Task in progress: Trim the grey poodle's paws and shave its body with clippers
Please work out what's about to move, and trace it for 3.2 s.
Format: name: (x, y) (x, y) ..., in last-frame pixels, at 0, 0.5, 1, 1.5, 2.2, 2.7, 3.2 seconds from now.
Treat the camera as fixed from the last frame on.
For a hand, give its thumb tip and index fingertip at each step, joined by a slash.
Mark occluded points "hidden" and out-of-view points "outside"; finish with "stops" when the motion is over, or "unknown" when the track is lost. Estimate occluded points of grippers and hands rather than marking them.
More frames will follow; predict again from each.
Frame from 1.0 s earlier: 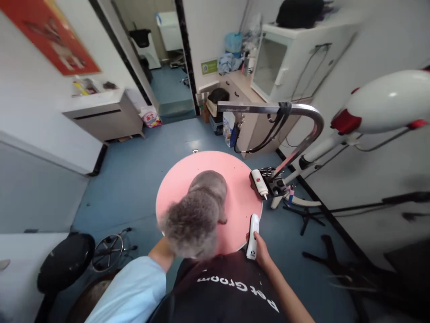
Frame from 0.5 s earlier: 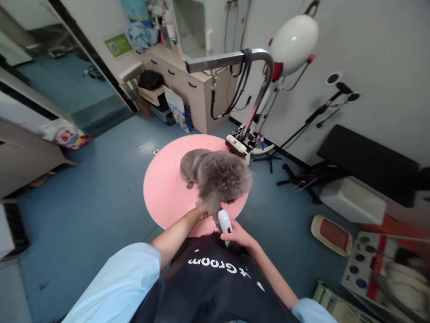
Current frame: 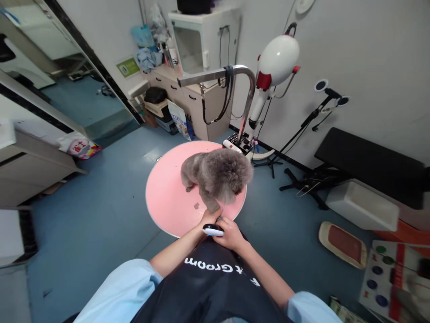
white cordless pet clippers: (214, 231) (244, 209) (243, 211) (242, 208) (239, 208) (241, 207) (242, 214)
left hand: (223, 210)/(220, 212) (216, 197)/(218, 202) (215, 198)/(217, 205) (216, 198)/(217, 205) (213, 197)/(216, 204) (214, 199)/(216, 205) (220, 198)/(220, 203)
right hand: (214, 236)/(216, 230) (241, 212)/(238, 208) (232, 209)/(234, 203) (229, 205)/(231, 202) (232, 203)/(231, 205) (231, 204)/(232, 204) (230, 211)/(235, 205)

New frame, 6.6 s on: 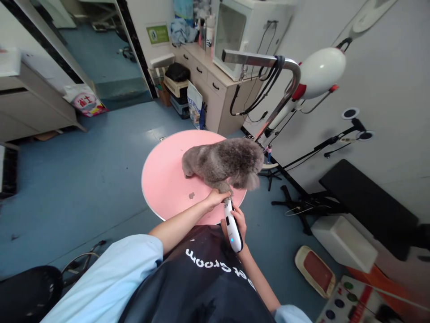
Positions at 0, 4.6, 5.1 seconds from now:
white cordless pet clippers: (232, 228) (210, 219) (192, 233)
grey poodle: (223, 163) hidden (200, 179)
right hand: (224, 220)/(231, 213) (200, 225)/(202, 215) (194, 233)/(195, 229)

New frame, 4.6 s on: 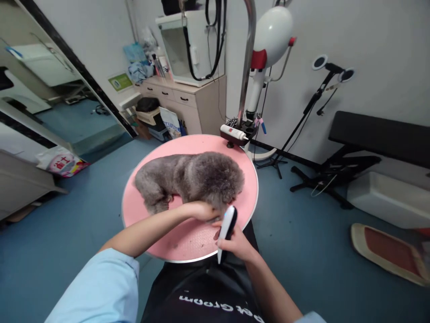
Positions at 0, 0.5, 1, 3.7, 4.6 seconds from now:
white cordless pet clippers: (226, 230) (209, 263) (246, 258) (251, 262) (250, 250)
right hand: (215, 244)/(213, 229) (212, 262)/(211, 255) (230, 265)/(228, 248) (231, 256)/(241, 246) (239, 247)/(240, 235)

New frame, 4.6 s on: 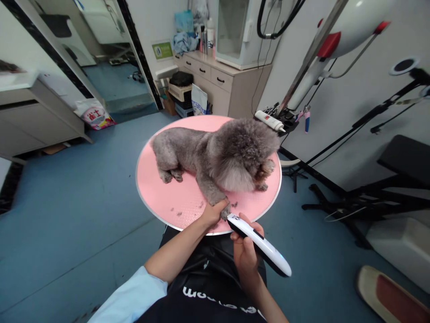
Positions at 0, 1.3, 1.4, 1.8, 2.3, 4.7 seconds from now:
white cordless pet clippers: (259, 244) (250, 272) (247, 270) (253, 252) (260, 227) (244, 267)
right hand: (249, 237)/(250, 226) (234, 247)/(241, 243) (233, 247)/(237, 242) (235, 243)/(241, 232) (243, 233)/(245, 217) (230, 247)/(241, 243)

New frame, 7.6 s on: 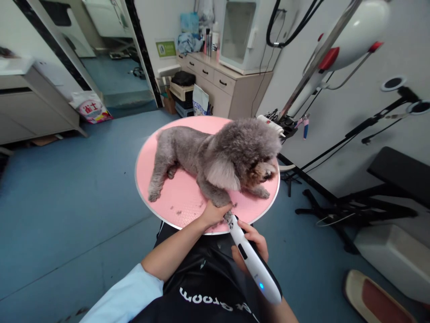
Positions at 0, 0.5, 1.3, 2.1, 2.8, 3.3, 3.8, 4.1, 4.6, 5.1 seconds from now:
white cordless pet clippers: (252, 257) (259, 239) (268, 235) (254, 240) (231, 228) (237, 256) (255, 276) (242, 278) (253, 229) (257, 237)
left hand: (233, 204)/(225, 208) (236, 205)/(228, 208) (233, 204)/(225, 208) (233, 201)/(225, 206) (227, 205)/(228, 211) (223, 208)/(219, 215) (224, 208)/(221, 212) (223, 210)/(219, 212) (224, 212)/(220, 213) (224, 204)/(219, 206)
right hand: (235, 244)/(244, 236) (241, 238)/(243, 222) (253, 234)/(256, 223) (243, 232)/(246, 222) (215, 230)/(219, 224) (228, 255)/(225, 240) (237, 262)/(244, 254) (231, 258)/(233, 254) (248, 243)/(242, 223) (250, 238)/(248, 226)

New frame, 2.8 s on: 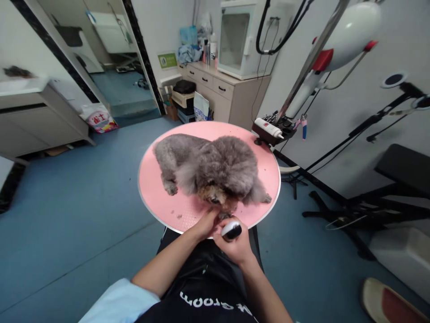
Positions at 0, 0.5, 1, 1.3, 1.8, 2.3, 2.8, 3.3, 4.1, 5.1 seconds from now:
white cordless pet clippers: (231, 231) (237, 260) (255, 280) (243, 283) (253, 231) (258, 240) (260, 257) (265, 258) (248, 282) (253, 268)
left hand: (226, 208)/(228, 214) (223, 211)/(220, 218) (224, 211)/(221, 216) (223, 213)/(220, 215) (224, 215)/(220, 216) (224, 207)/(220, 209) (226, 207)/(223, 210) (226, 207)/(222, 211) (234, 205)/(232, 203) (231, 204)/(232, 201)
right hand: (215, 233)/(219, 227) (228, 259)/(225, 243) (238, 266)/(244, 257) (232, 262)/(233, 258) (248, 246)/(241, 225) (250, 241)/(249, 229) (248, 252)/(253, 240) (256, 253)/(256, 240) (233, 263)/(244, 258) (236, 258)/(248, 250)

